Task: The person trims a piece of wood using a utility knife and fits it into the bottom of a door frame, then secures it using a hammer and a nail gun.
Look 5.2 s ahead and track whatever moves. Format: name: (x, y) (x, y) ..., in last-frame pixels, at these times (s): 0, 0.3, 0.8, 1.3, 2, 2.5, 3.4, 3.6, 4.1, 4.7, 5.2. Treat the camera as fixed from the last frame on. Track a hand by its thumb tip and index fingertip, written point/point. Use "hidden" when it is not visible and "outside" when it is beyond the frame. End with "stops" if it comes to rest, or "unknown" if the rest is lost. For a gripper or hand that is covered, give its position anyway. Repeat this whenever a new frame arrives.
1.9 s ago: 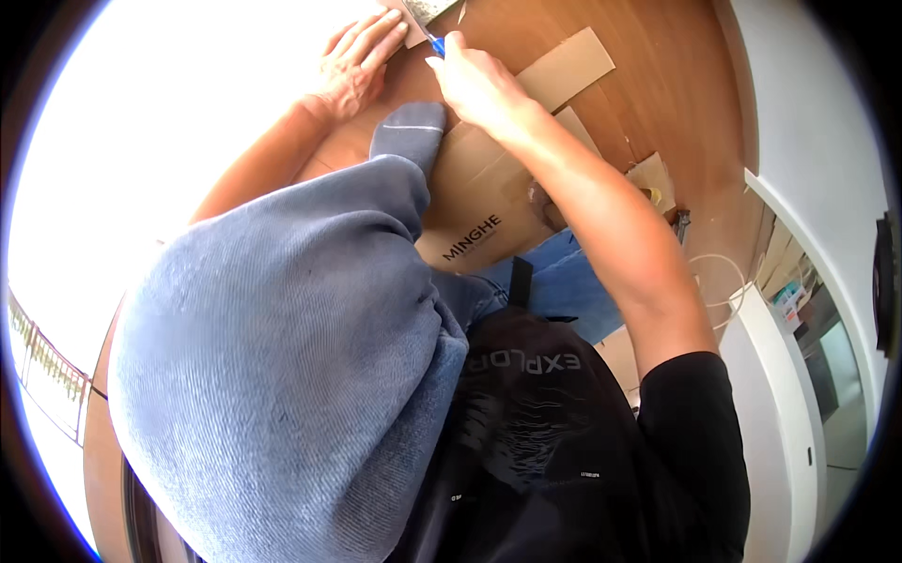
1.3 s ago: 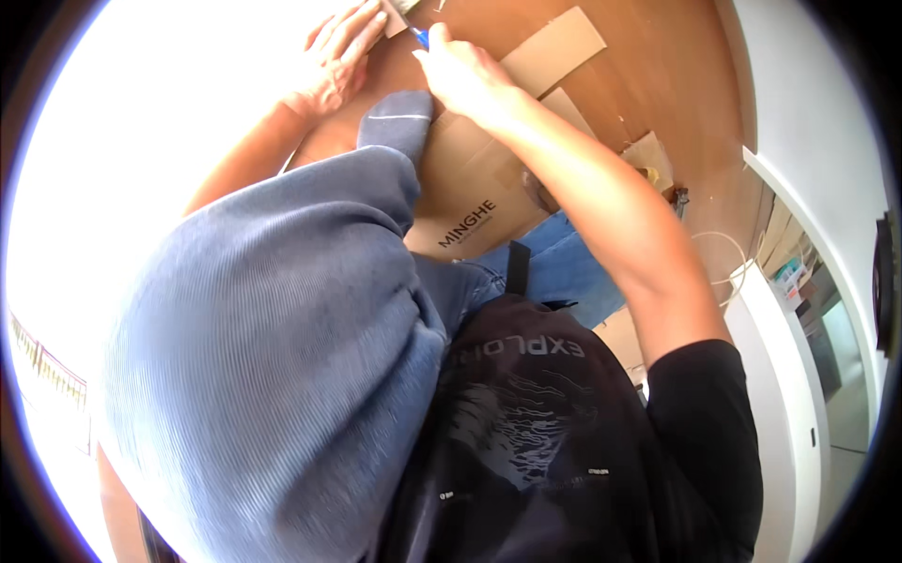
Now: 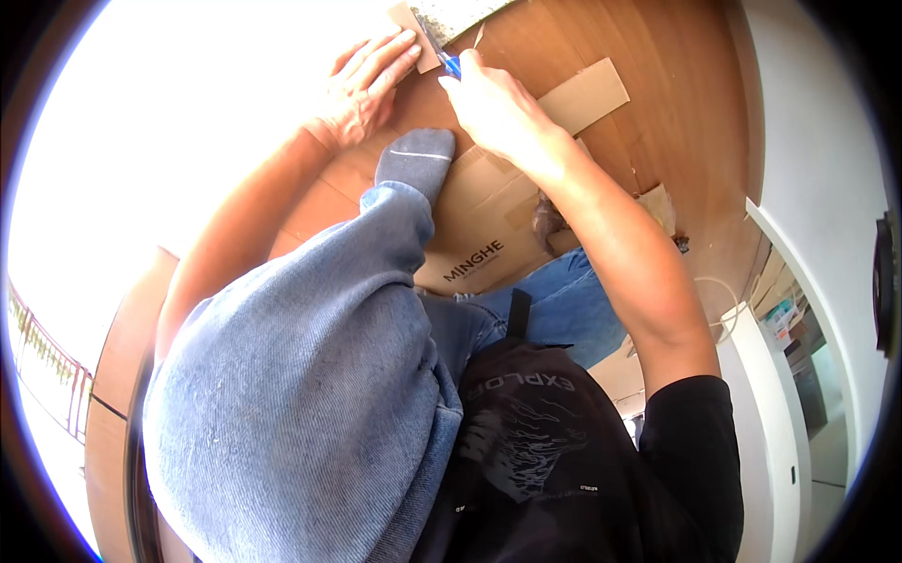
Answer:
small wooden trim piece: (414, 38) (415, 36) (408, 49) (392, 38) (335, 37) (362, 17) outside outside stops
blue utility knife: (450, 63) (447, 63) (543, 126) (540, 138) stops
thin wood sliver: (479, 35) (479, 35) (479, 35) (482, 45) (487, 58) (454, 79) (398, 122) stops
left hand: (383, 85)/(420, 46) (384, 85)/(420, 46) (401, 80)/(405, 44) (391, 58)/(364, 18) (339, 53)/(318, 33) (343, 5)/outside outside outside outside outside outside
right hand: (447, 79)/(473, 75) (444, 78)/(468, 71) (526, 125)/(540, 123) (454, 50)/(491, 29) (485, 52)/(491, 46) (419, 126)/(418, 109) (654, 279)/(659, 271) (654, 279)/(659, 269) (656, 284)/(658, 274) stops

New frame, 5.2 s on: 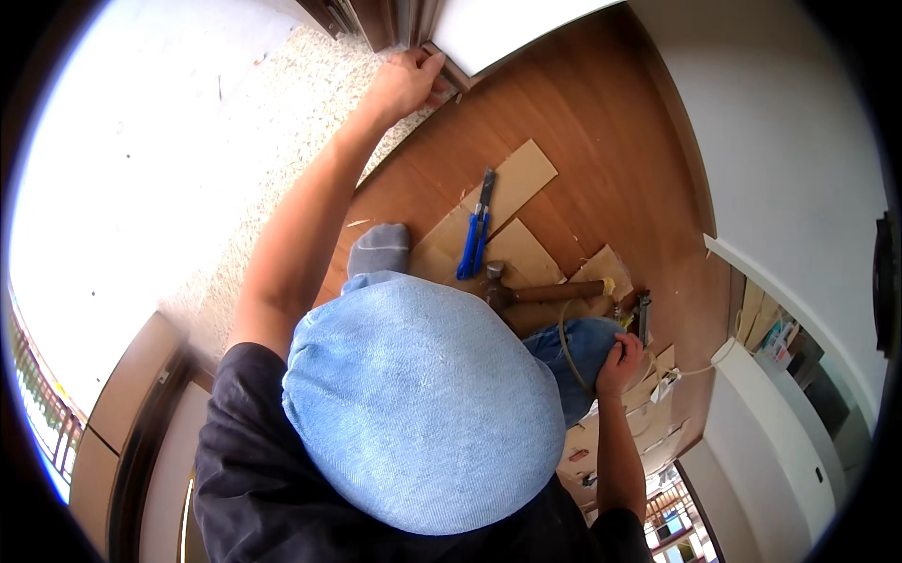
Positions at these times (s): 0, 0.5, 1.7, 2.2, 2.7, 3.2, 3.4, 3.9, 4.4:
small wooden trim piece: (450, 69) (447, 62) (425, 58) (420, 58) (421, 61) (427, 59) (426, 58) (436, 58) (446, 70)
left hand: (445, 57)/(437, 75) (459, 71)/(440, 74) (436, 64)/(423, 72) (425, 64)/(413, 69) (425, 65)/(411, 68) (432, 67)/(417, 70) (434, 68)/(419, 73) (445, 67)/(428, 71) (426, 67)/(443, 59)

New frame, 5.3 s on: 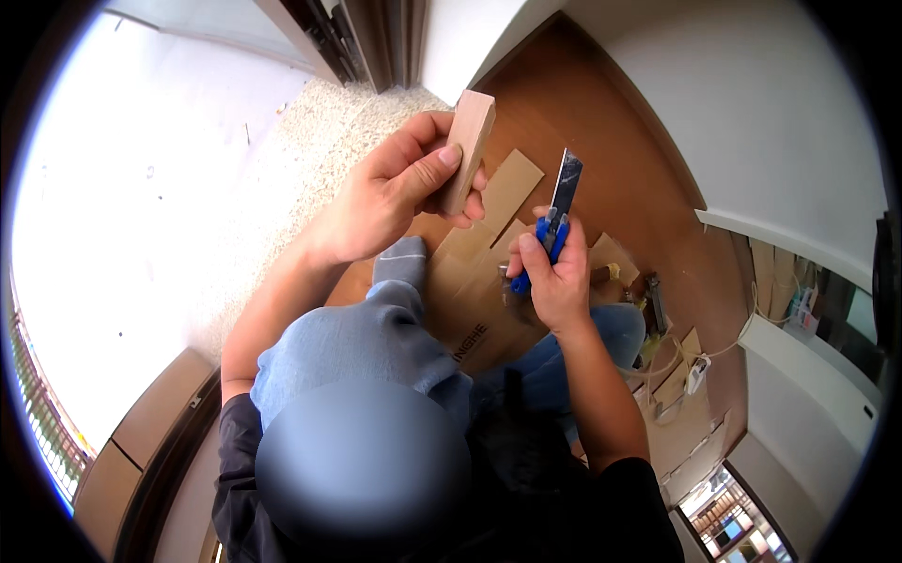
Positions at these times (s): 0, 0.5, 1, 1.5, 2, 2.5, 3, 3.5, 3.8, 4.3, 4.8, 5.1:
small wooden trim piece: (467, 152) (779, 420) (723, 425) (714, 419) (720, 436) (728, 432) (713, 411) (733, 452) (731, 440) (703, 433) (746, 426) (728, 406)
blue utility knife: (552, 228) (717, 440) (687, 475) (681, 479) (680, 473) (695, 463) (690, 460) (694, 455) (701, 455) (707, 451) (745, 469) (750, 437)
left hand: (456, 144)/(482, 134) (766, 503)/(795, 320) (679, 481)/(734, 385) (671, 478)/(710, 395) (682, 490)/(724, 399) (691, 490)/(731, 398) (684, 456)/(713, 387) (707, 497)/(736, 429) (720, 483)/(728, 417) (711, 464)/(685, 421) (721, 474)/(768, 383) (700, 435)/(751, 368)
right hand: (526, 237)/(528, 226) (680, 440)/(747, 377) (658, 468)/(710, 433) (650, 460)/(706, 442) (657, 452)/(710, 431) (669, 446)/(723, 422) (664, 446)/(715, 417) (669, 436)/(721, 415) (678, 434)/(728, 414) (681, 428)/(739, 411) (709, 464)/(736, 417) (730, 410)/(732, 396)

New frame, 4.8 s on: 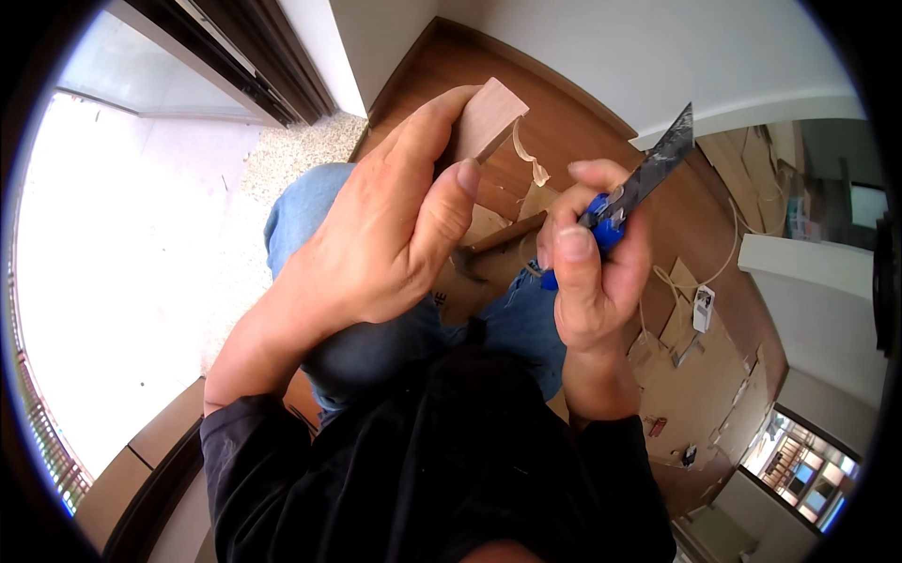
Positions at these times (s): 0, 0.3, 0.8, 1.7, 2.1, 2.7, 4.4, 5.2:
small wooden trim piece: (482, 129) (494, 146) (487, 138) (485, 158) (470, 155) (480, 142) (503, 136) (486, 143)
blue utility knife: (609, 215) (590, 182) (549, 194) (541, 197) (540, 194) (569, 187) (592, 168) (533, 183)
left hand: (516, 197)/(490, 94) (483, 185)/(485, 104) (476, 177)/(482, 98) (560, 203)/(526, 137) (545, 196)/(500, 156) (540, 176)/(502, 95) (489, 171)/(491, 98) (482, 121)/(489, 77)
right hand: (551, 230)/(567, 180) (527, 161)/(540, 160) (510, 189)/(545, 134) (502, 189)/(537, 129) (499, 181)/(535, 123) (553, 195)/(535, 167) (537, 147)/(528, 144) (512, 192)/(521, 129)

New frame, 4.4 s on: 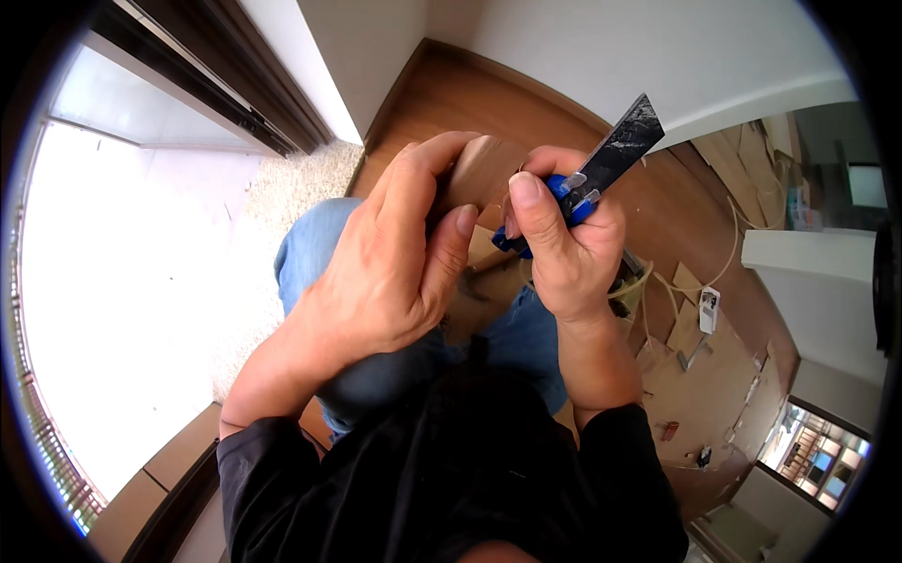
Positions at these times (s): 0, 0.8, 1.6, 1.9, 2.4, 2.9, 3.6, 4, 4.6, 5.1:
small wooden trim piece: (482, 173) (466, 181) (469, 196) (448, 158) (471, 186) (464, 210) (474, 212) (466, 208) (476, 201) (467, 211)
blue utility knife: (572, 196) (516, 214) (528, 203) (532, 231) (564, 216) (582, 202) (502, 257) (579, 207) (497, 244) (605, 188)
left hand: (471, 208)/(468, 137) (459, 163)/(467, 113) (469, 176)/(488, 142) (426, 158)/(442, 126) (455, 179)/(471, 164) (453, 164)/(492, 180) (451, 177)/(489, 183) (450, 166)/(482, 169) (460, 159)/(491, 169) (440, 178)/(483, 158)
right hand: (517, 180)/(509, 176) (497, 224)/(502, 161) (506, 216)/(508, 164) (487, 258)/(493, 217) (521, 217)/(520, 204) (533, 206)/(553, 153) (479, 267)/(494, 216) (547, 208)/(561, 176) (470, 253)/(492, 205) (573, 184)/(587, 162)

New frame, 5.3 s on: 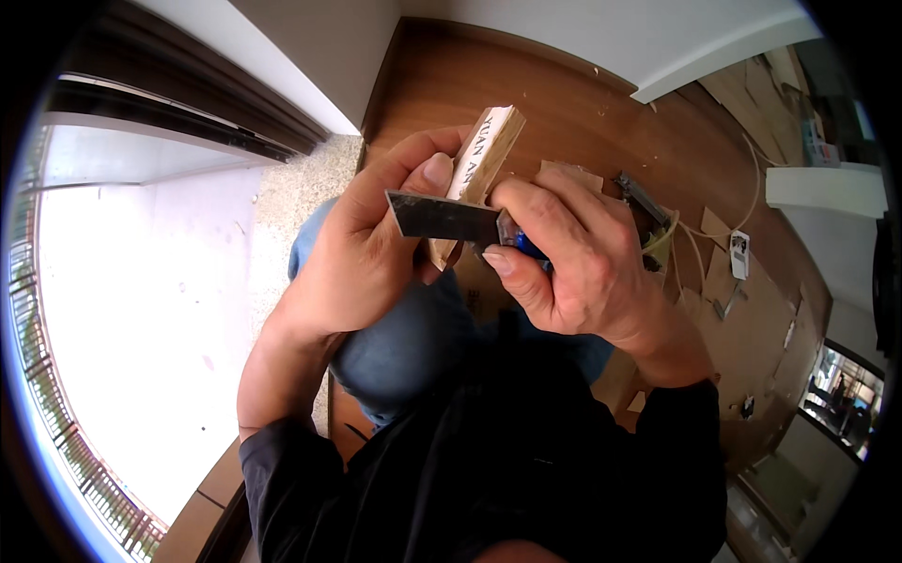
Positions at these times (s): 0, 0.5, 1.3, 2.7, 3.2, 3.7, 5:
small wooden trim piece: (474, 183) (470, 186) (461, 182) (467, 170) (470, 177) (470, 176) (270, 131)
blue utility knife: (514, 235) (503, 221) (488, 225) (483, 242) (499, 223) (504, 225) (497, 161)
left hand: (437, 146)/(480, 141) (431, 149)/(476, 146) (430, 150)/(470, 147) (415, 139)/(468, 133) (433, 145)/(477, 155) (427, 147)/(476, 140) (223, 138)/(267, 91)
right hand: (486, 250)/(501, 187) (469, 234)/(489, 180) (459, 241)/(476, 182) (458, 256)/(474, 202) (470, 232)/(487, 191) (478, 236)/(496, 183) (489, 167)/(500, 145)

